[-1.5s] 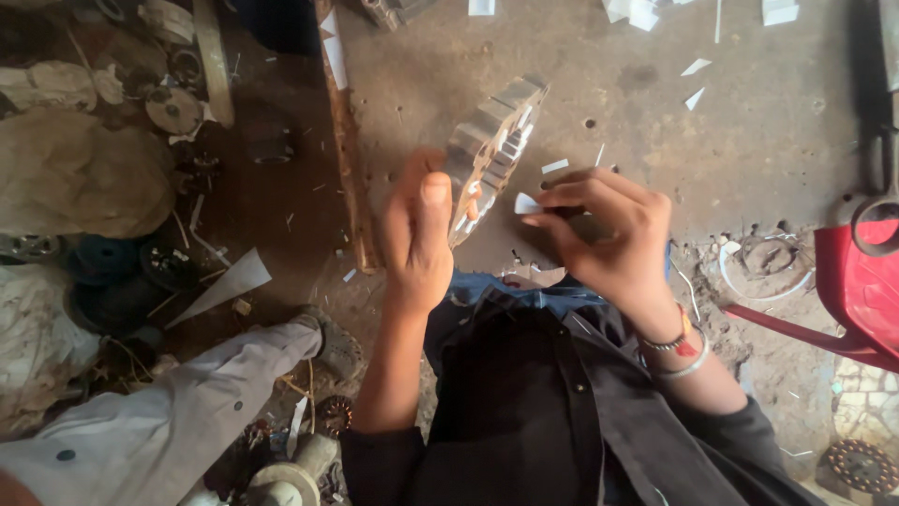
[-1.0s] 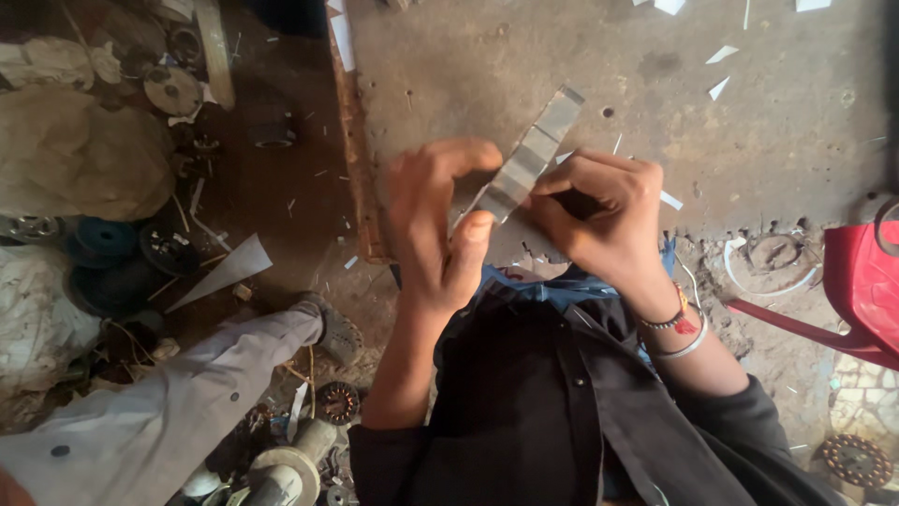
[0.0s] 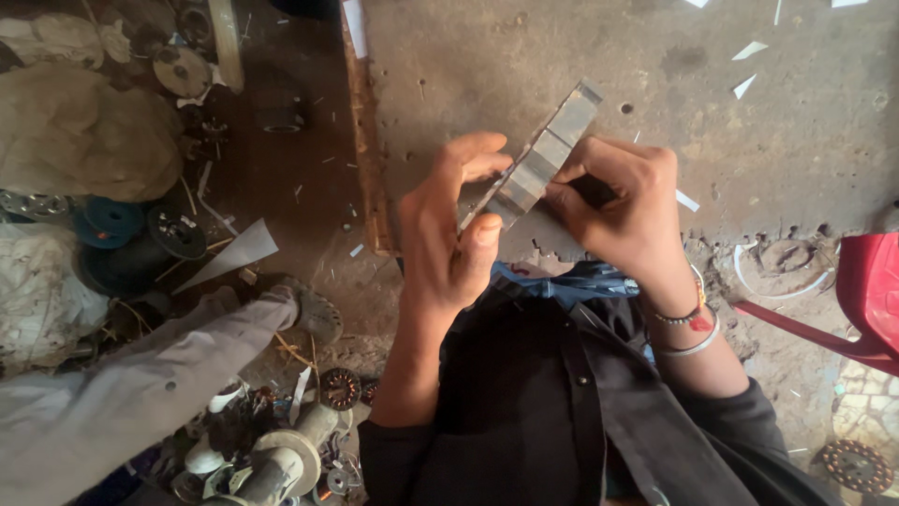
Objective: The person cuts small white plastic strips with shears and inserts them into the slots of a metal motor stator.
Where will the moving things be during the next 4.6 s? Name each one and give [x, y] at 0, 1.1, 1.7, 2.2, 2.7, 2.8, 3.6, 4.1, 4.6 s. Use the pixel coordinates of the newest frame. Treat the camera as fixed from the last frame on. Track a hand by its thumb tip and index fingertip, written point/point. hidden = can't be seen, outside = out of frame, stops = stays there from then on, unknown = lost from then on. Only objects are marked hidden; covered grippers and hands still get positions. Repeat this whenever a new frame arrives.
metal motor stator: [539, 159] [561, 174] [511, 125] [529, 137] [515, 161] stops
large metal shears: outside outside outside outside outside outside [726, 326] [732, 323] [737, 323]
small white plastic strip: outside outside outside [630, 95] [625, 112] [645, 109] [691, 161] [711, 191] [736, 204]
left hand: [488, 220]/[490, 139] [579, 221]/[553, 223] [517, 150]/[508, 149] [519, 187]/[467, 147] [624, 147]/[613, 110] [636, 138]/[623, 114] [663, 145]/[679, 135] [690, 192]/[708, 164] [710, 205]/[726, 177]
right hand: [552, 186]/[562, 176] [602, 166]/[615, 163] [582, 12]/outside [777, 170]/[736, 129] unknown

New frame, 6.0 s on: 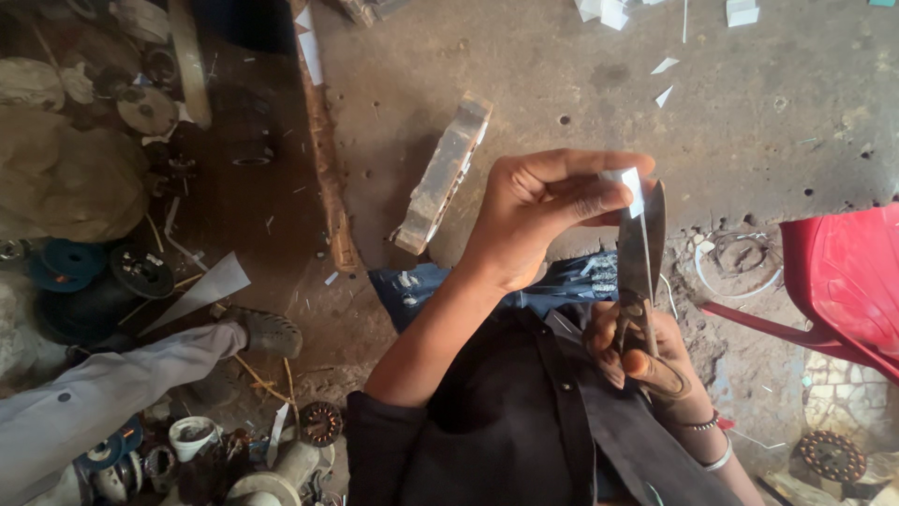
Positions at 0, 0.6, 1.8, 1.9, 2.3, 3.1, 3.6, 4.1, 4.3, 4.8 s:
metal motor stator: [442, 173] [442, 173] [442, 173] [442, 173] [442, 173] [430, 156] [423, 158] [424, 163] stops
large metal shears: [639, 298] [644, 288] [804, 190] stops
small white plastic strip: [628, 190] [640, 181] [576, 274] [582, 280] [527, 260] hidden hidden hidden hidden hidden
left hand: [616, 197]/[625, 173] [621, 182]/[638, 161] [566, 268]/[575, 250] [566, 282]/[579, 263] [522, 262]/[519, 252] [410, 237]/[393, 173] [415, 230]/[396, 169] [414, 230]/[399, 171] [416, 230]/[399, 171] [424, 231]/[403, 175]
right hand: [638, 365]/[603, 343] [617, 341]/[628, 338] [610, 266]/[607, 263] [613, 265]/[612, 265] [545, 276]/[545, 254] [451, 194]/[459, 187] [460, 183]/[467, 177] [460, 180]/[469, 180] [458, 184]/[469, 183] [459, 193]/[473, 190]

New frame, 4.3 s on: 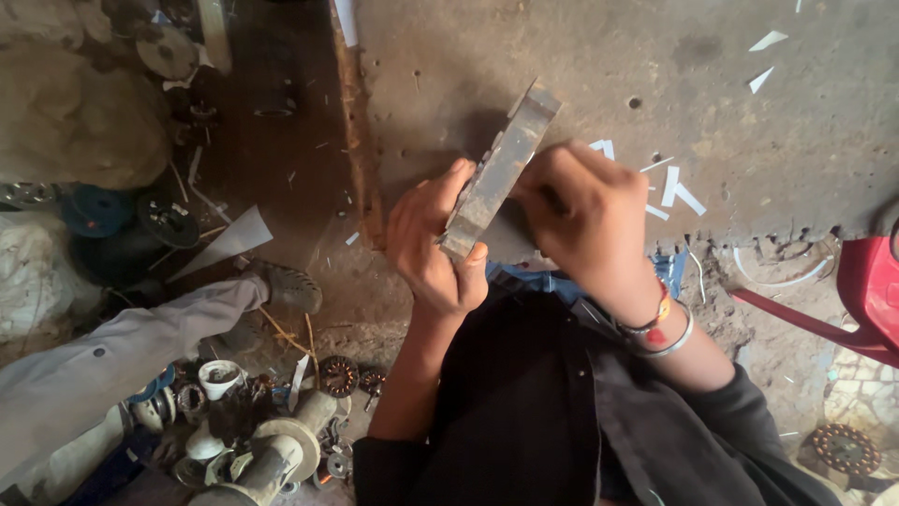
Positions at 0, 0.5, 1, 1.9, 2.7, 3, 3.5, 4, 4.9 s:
metal motor stator: [501, 169] [506, 168] [514, 157] [537, 188] [530, 179] stops
large metal shears: [892, 232] [892, 232] [892, 232] [892, 232] [892, 232] outside outside outside outside
small white plastic strip: hidden hidden hidden hidden [735, 57] [735, 57] [723, 100] [713, 137] [713, 142]
left hand: [479, 240]/[459, 167] [487, 240]/[464, 171] [491, 235]/[458, 183] [495, 236]/[473, 224] [479, 264]/[436, 255] [659, 225]/[709, 184] [691, 143]/[736, 103] [704, 142]/[725, 111] [696, 143]/[722, 109]
right hand: [518, 183]/[534, 184] [519, 192]/[538, 193] [536, 181]/[554, 178] [560, 190]/[592, 164] [805, 114]/[792, 86] outside [873, 314]/outside outside outside

